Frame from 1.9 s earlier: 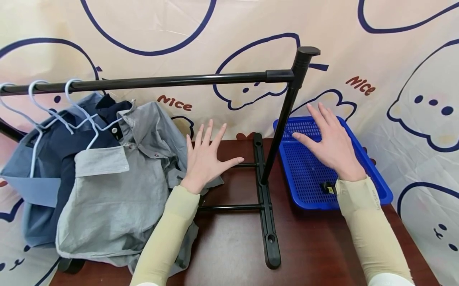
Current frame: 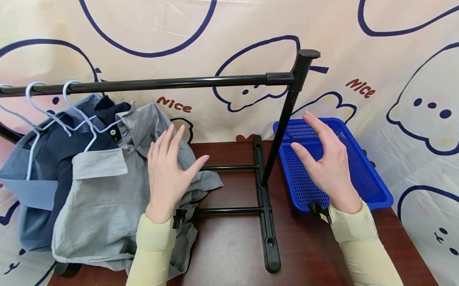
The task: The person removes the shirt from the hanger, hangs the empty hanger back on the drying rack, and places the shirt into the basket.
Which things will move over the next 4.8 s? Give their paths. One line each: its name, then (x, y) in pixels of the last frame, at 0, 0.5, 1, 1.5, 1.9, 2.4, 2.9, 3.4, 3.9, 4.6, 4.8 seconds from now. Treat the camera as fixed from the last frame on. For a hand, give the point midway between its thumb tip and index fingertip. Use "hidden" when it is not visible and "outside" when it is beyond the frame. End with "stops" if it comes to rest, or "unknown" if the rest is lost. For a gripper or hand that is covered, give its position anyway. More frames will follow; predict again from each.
gray button-up shirt: (124, 196) (124, 196) (124, 196) (124, 196) (130, 195) (136, 190) (143, 182) (151, 174) (166, 182) (184, 190) (194, 193)
light blue clothes hanger: (100, 145) (100, 145) (100, 145) (100, 145) (101, 144) (105, 145) (108, 140) (114, 140) (129, 156) (166, 171) (178, 174)
left hand: (191, 142) (166, 138) (128, 137) (81, 146) (86, 148) (84, 146) (83, 141) (85, 140) (96, 153) (134, 165) (146, 166)
right hand: (294, 130) (296, 137) (292, 142) (272, 162) (257, 174) (253, 178) (252, 179) (253, 178) (259, 170) (274, 160) (279, 159)

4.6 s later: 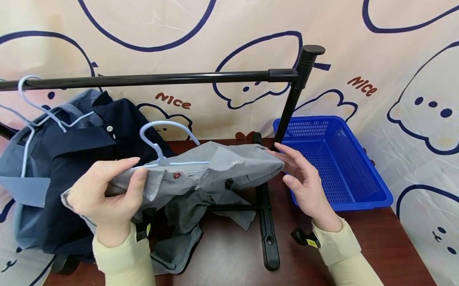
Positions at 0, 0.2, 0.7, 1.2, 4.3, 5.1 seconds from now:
gray button-up shirt: (185, 189) (195, 192) (214, 197) (224, 198) (243, 206) (244, 211)
light blue clothes hanger: (166, 170) (179, 173) (210, 173) (233, 170) (252, 174) (240, 178)
left hand: (133, 164) (146, 164) (182, 163) (192, 159) unknown
right hand: (277, 159) (282, 158) (280, 180) (297, 185) (307, 190) (296, 191)

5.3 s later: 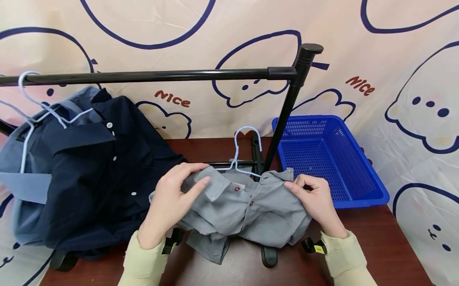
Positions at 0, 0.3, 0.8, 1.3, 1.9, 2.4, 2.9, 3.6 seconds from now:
light blue clothes hanger: (234, 180) (227, 183) (231, 185) (245, 190) (249, 189) (255, 183) (256, 184) (266, 189)
left hand: (203, 173) (206, 177) (209, 180) (226, 186) (223, 186) (205, 182) (201, 182) (213, 189)
right hand: (289, 190) (279, 191) (265, 192) (254, 192) (260, 191) (270, 186) stops

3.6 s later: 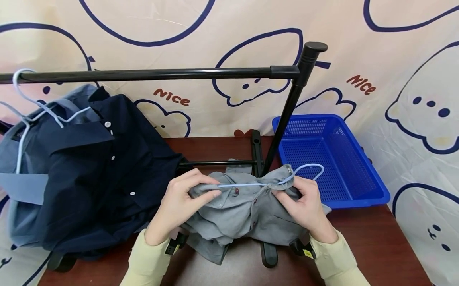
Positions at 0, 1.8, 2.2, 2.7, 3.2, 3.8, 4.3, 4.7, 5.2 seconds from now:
gray button-up shirt: (245, 211) (273, 195) (268, 200) (265, 204) (256, 205) (248, 217) (242, 219) stops
light blue clothes hanger: (267, 189) (323, 163) (303, 169) (285, 173) (285, 173) (261, 183) (252, 189) (247, 188) (238, 188)
left hand: (213, 189) (145, 179) (205, 184) (236, 200) (212, 181) (211, 182) (166, 157) (206, 176) (232, 184)
right hand: (270, 188) (333, 173) (312, 173) (294, 174) (301, 180) (278, 185) (265, 185) (255, 184) (245, 184)

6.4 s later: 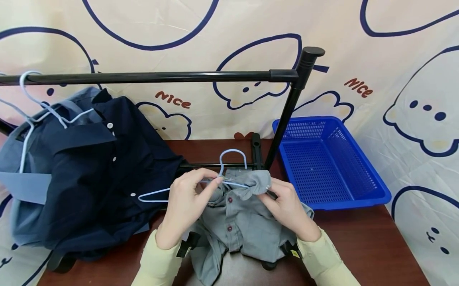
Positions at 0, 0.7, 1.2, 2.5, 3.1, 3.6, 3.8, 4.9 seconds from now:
light blue clothes hanger: (214, 190) (184, 190) (170, 191) (125, 171) (124, 167) (125, 166) (125, 165) (94, 139)
left hand: (216, 180) (188, 173) (172, 169) (107, 149) (104, 145) (107, 144) (107, 142) (59, 106)
right hand: (249, 189) (256, 186) (258, 188) (266, 159) (252, 118) (225, 73) (219, 71) (214, 73)

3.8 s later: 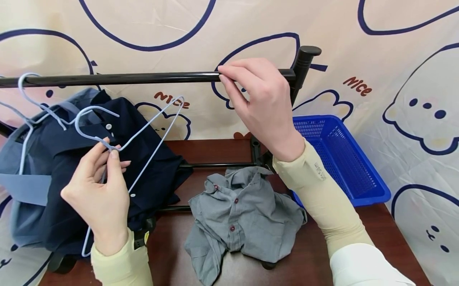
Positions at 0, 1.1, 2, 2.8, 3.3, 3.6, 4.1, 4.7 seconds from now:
light blue clothes hanger: (123, 166) (92, 140) (96, 146) (104, 143) stops
left hand: (105, 143) (56, 108) (63, 107) (62, 107) (110, 112) (145, 123) (192, 151) (222, 182)
right hand: (215, 72) (210, 73) (210, 73) (210, 73) (210, 72) (210, 72) (210, 72) (220, 98)

